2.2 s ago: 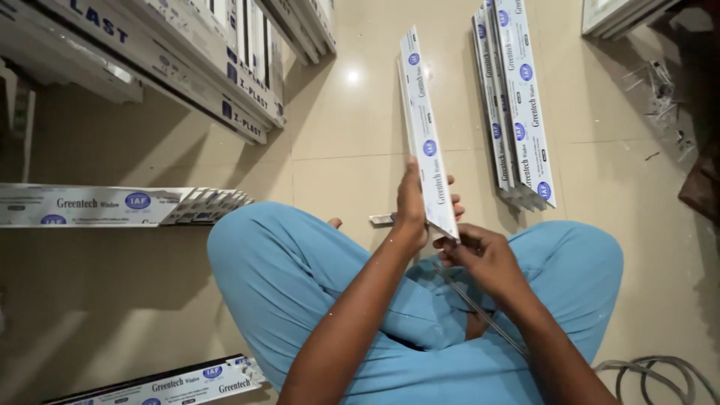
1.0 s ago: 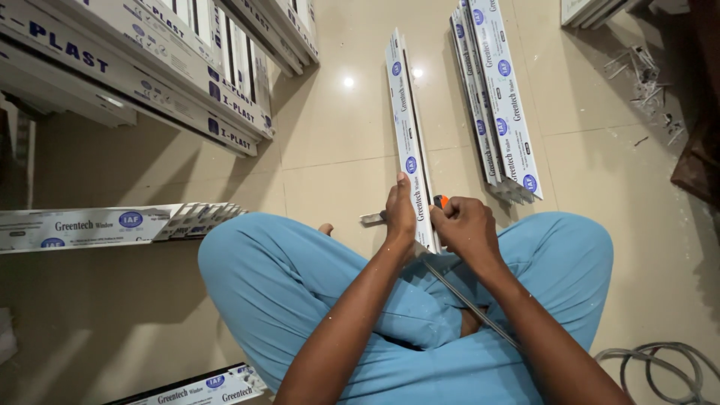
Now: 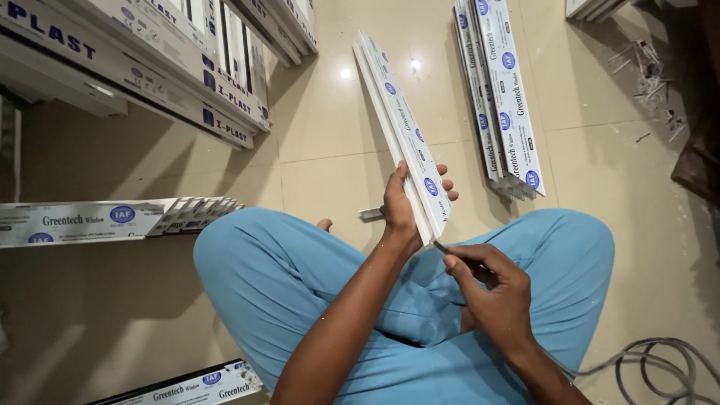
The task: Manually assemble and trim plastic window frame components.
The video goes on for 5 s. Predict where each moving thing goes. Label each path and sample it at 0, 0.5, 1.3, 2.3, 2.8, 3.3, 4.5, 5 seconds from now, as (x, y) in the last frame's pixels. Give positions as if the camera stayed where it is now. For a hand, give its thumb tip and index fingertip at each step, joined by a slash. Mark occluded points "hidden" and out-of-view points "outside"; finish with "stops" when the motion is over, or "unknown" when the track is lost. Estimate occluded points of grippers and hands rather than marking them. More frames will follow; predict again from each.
white mitred uPVC window profile: (405, 137) (407, 139) (409, 142) (409, 141) (416, 144) (419, 149) (424, 136) (427, 140)
long grey sealing strip: (540, 351) (537, 351) (532, 361) (516, 349) (476, 305) (471, 296) (453, 292) (453, 291)
left hand: (398, 164)/(433, 160) (401, 165)/(439, 163) (405, 174)/(446, 171) (418, 179)/(421, 175) (425, 188)/(429, 179) (445, 231)/(448, 224) (429, 188)/(426, 185) (421, 142)/(417, 146)
right hand: (451, 261)/(451, 252) (450, 262)/(449, 255) (444, 260)/(445, 252) (452, 259)/(454, 251) (477, 225)/(467, 222) (465, 225)/(456, 224) (454, 222)/(447, 228) (453, 223)/(445, 229)

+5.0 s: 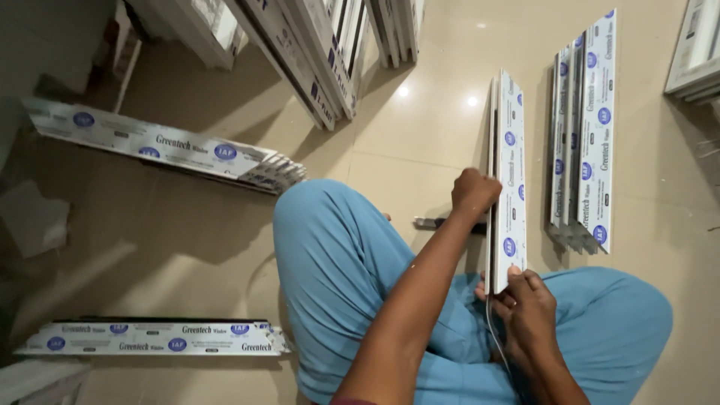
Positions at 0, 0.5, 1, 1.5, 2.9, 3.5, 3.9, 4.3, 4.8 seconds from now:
white mitred uPVC window profile: (510, 182) (510, 171) (499, 163) (458, 147) (467, 153) (478, 157) (475, 156) (460, 153) (480, 172)
long grey sealing strip: (494, 335) (501, 323) (497, 323) (475, 326) (479, 339) (484, 345) stops
black and orange utility knife: (452, 225) (452, 225) (452, 225) (452, 225) (502, 266) (495, 292) (515, 281) (496, 253) (504, 230)
left hand: (494, 183)/(486, 186) (497, 193)/(488, 199) (488, 202)/(475, 188) (483, 166)/(450, 162) (471, 160)/(469, 174) (480, 163)/(479, 180) (481, 162)/(475, 177) (483, 183)/(446, 172) (473, 195)/(463, 192)
right hand: (516, 268)/(503, 272) (519, 257)/(503, 256) (508, 250)/(500, 252) (474, 253)/(478, 232) (501, 279)/(492, 253) (500, 301)/(492, 278) (517, 294)/(515, 268) (502, 243)/(503, 232) (474, 248)/(496, 235)

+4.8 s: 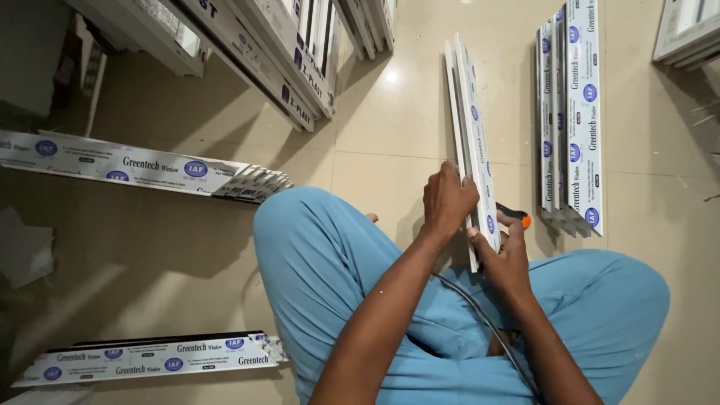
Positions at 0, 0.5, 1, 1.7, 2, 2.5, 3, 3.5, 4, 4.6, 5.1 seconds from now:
white mitred uPVC window profile: (474, 153) (468, 157) (467, 160) (470, 163) (566, 198) (616, 144) (672, 139) (671, 146) (671, 150) (673, 160) (647, 159)
bundle of white uPVC window profiles: (570, 119) (570, 119) (570, 119) (570, 119) (570, 119) (570, 119) (570, 119) (611, 145) (609, 140) (614, 150) (611, 147)
left hand: (468, 178)/(458, 176) (466, 169)/(456, 178) (464, 169)/(455, 179) (478, 172)/(456, 137) (534, 246)/(533, 182) (582, 200)/(587, 163) (617, 167)/(565, 146) (630, 164)/(572, 118) (633, 154)/(579, 118) (631, 139)/(591, 140) (626, 135)/(587, 133)
right hand: (472, 233)/(495, 217) (497, 223)/(487, 221) (486, 228)/(489, 223) (485, 252)/(494, 226) (591, 225)/(582, 173) (629, 218)/(667, 189) (633, 160)/(659, 159) (637, 161)/(669, 157) (644, 164)/(667, 158) (647, 180)/(667, 173) (622, 177)/(648, 171)

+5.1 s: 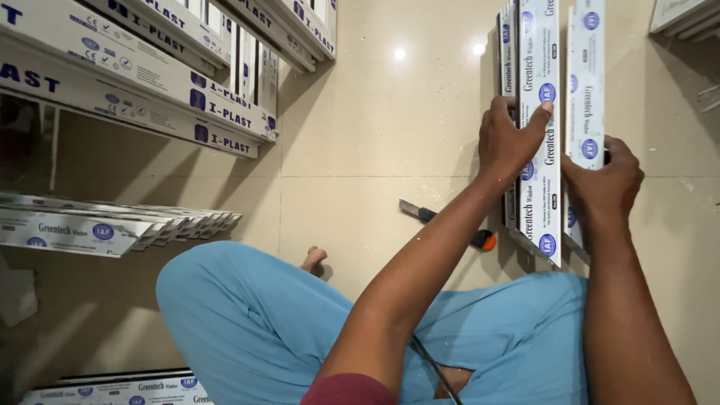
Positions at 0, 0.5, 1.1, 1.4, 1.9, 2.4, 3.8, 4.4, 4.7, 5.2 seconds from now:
white mitred uPVC window profile: (586, 129) (575, 115) hidden hidden hidden hidden hidden hidden hidden hidden
bundle of white uPVC window profiles: (534, 124) (536, 117) (578, 113) (610, 125) (571, 223) hidden outside outside outside outside
left hand: (550, 108)/(516, 107) (553, 117)/(516, 117) (584, 106)/(570, 117) (624, 122)/(563, 124) (619, 126)/(551, 99) outside/(57, 334) outside/(69, 341) outside/(56, 342) outside outside/(157, 372)
right hand: (559, 154)/(591, 142) (556, 128)/(551, 132) (576, 139)/(575, 120) (612, 143)/(604, 127) unknown

